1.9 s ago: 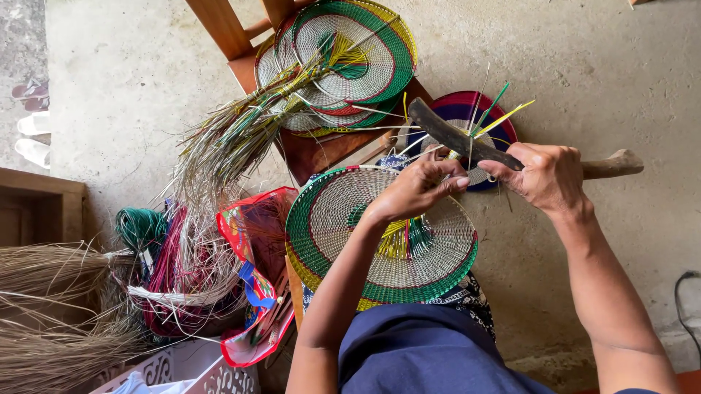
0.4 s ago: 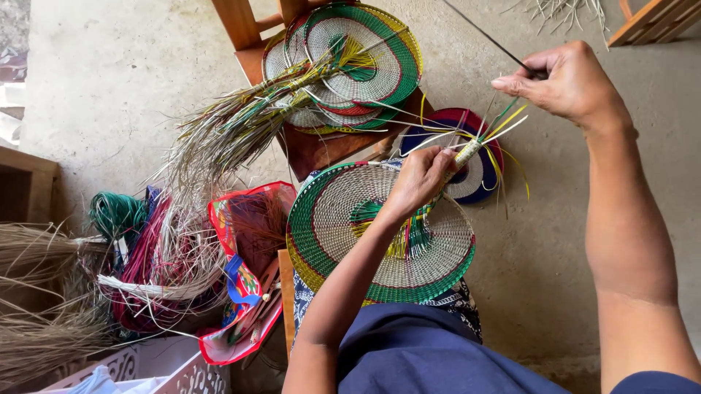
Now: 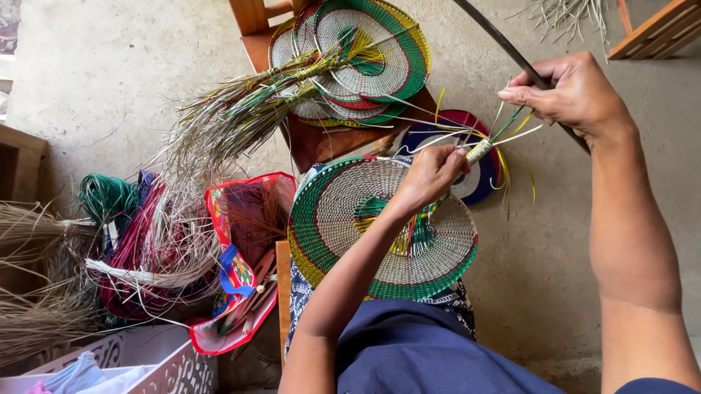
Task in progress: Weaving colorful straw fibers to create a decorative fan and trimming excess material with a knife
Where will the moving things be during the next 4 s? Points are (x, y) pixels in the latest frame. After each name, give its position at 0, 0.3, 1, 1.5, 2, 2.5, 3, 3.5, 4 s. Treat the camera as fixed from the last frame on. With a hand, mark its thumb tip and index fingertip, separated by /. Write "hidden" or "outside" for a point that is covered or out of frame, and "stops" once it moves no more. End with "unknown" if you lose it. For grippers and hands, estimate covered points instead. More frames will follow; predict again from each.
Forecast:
curved knife with wooden handle: (535, 77) (489, 150) (565, 217) (551, 206) (566, 181) (564, 180) (546, 172) (532, 186) (491, 184)
round woven straw fan with green and yellow rim: (382, 228) (382, 226) (378, 227) (382, 229) (381, 228) (383, 228) (381, 227) (360, 229) (358, 236)
left hand: (462, 153)/(463, 175) (462, 149)/(465, 168) (456, 142)/(457, 159) (463, 146)/(464, 162) (469, 149)/(466, 169) (467, 152)/(466, 168) (471, 159)/(463, 174) (408, 150)/(406, 146) (234, 192)/(249, 200)
right hand: (506, 97)/(509, 94) (484, 131)/(485, 144) (539, 206)/(558, 198) (514, 205)/(545, 219) (518, 180)/(563, 190) (518, 178)/(564, 190) (507, 173)/(548, 182) (527, 190)/(551, 203) (509, 187)/(507, 209)

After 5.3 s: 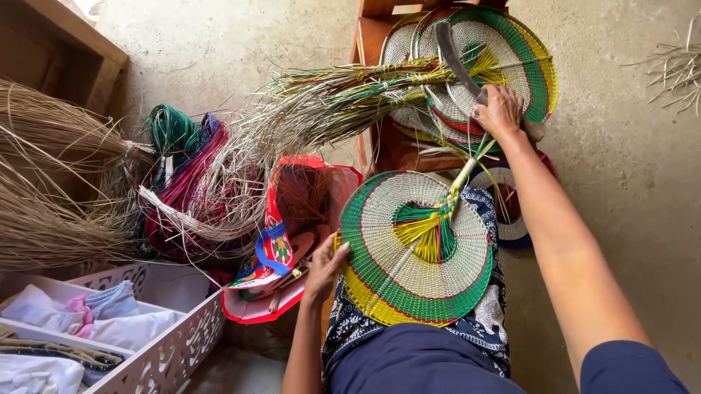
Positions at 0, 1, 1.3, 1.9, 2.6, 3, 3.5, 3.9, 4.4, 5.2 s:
curved knife with wooden handle: (480, 94) (592, 201) stops
round woven straw fan with green and yellow rim: (414, 247) (331, 207) (374, 219) (454, 246) (504, 321) (536, 361) (554, 389) outside outside outside
small thin weaving awl: hidden hidden hidden (621, 218) (596, 318) (585, 323) (598, 353) (625, 348) (640, 332) hidden
left hand: (354, 241)/(348, 228) (285, 272)/(281, 258) (316, 275)/(311, 258) (366, 292)/(371, 277) (411, 324)/(388, 290) (575, 302)/(582, 268) (608, 294)/(618, 291) (609, 301)/(618, 295) (615, 307)/(615, 301) (615, 319)/(624, 314)
right hand: (478, 105)/(484, 88) (428, 154)/(433, 154) (439, 169)/(438, 156) (619, 226)/(631, 199) (598, 323)/(605, 329) (588, 340)/(587, 324) (605, 365)/(595, 355) (638, 360)/(619, 338) (641, 347)/(639, 330) (635, 345)/(623, 333)

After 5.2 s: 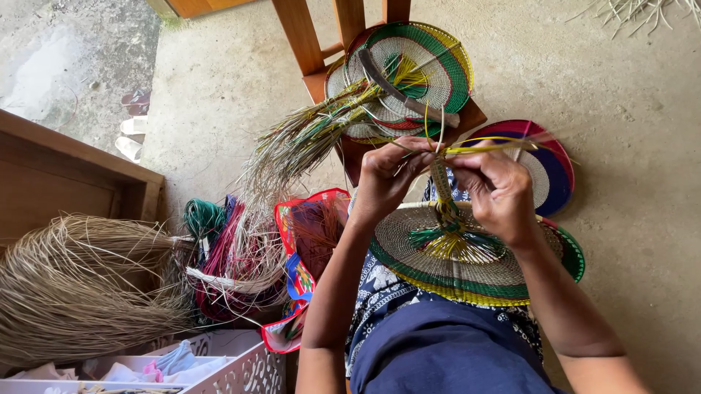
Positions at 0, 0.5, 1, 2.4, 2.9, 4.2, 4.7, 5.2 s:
small thin weaving awl: hidden hidden hidden hidden hidden (448, 180) (449, 156) (448, 154)
left hand: (434, 157)/(437, 150) (430, 156)/(435, 153) (437, 167)/(422, 169) (422, 157)/(414, 161) (427, 157)/(422, 154) (442, 158)/(442, 134) (437, 153)/(440, 136) (437, 153)/(439, 140)
right hand: (456, 168)/(447, 165) (448, 171)/(445, 165) (445, 169)/(443, 164) (445, 164)/(441, 166) (443, 176)/(445, 168) (459, 205)/(458, 212) (459, 161)/(443, 150) (454, 163)/(444, 156)

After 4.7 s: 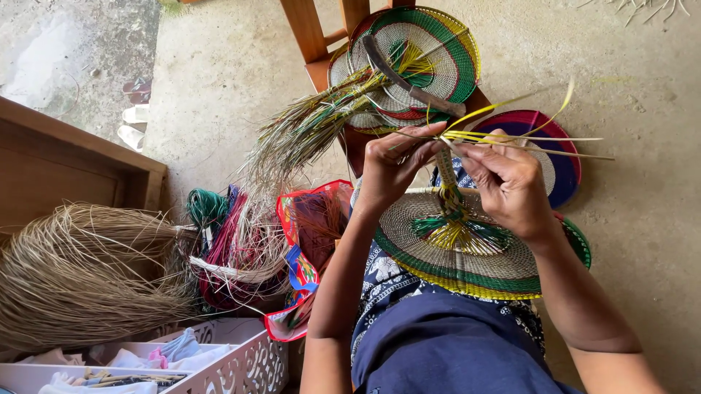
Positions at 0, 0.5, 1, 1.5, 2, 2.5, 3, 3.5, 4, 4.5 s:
small thin weaving awl: (452, 149) (451, 147) hidden hidden hidden hidden hidden hidden hidden (444, 173)
left hand: (440, 146)/(443, 129) (440, 146)/(442, 132) (435, 145)/(435, 130) (438, 149)/(436, 133) (448, 168)/(442, 168) (436, 149)/(426, 147) (435, 145)/(426, 148) (436, 147)/(430, 148) (441, 149)/(439, 148) (440, 149)/(440, 141)
right hand: (462, 154)/(446, 143) (457, 157)/(447, 149) (456, 152)/(444, 149) (446, 156)/(446, 160) (440, 158)/(446, 154) (442, 155)/(445, 160) (443, 158)/(446, 164) (442, 173)/(449, 173) (442, 156)/(452, 162) (448, 192)/(456, 196)

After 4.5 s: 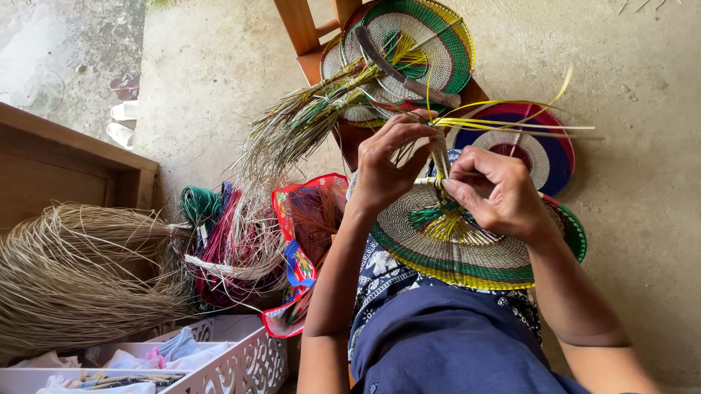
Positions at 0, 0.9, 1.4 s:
small thin weaving awl: (440, 164) (441, 143) hidden
right hand: (445, 184)/(452, 188) (447, 150)/(438, 144) (444, 147)/(441, 148)

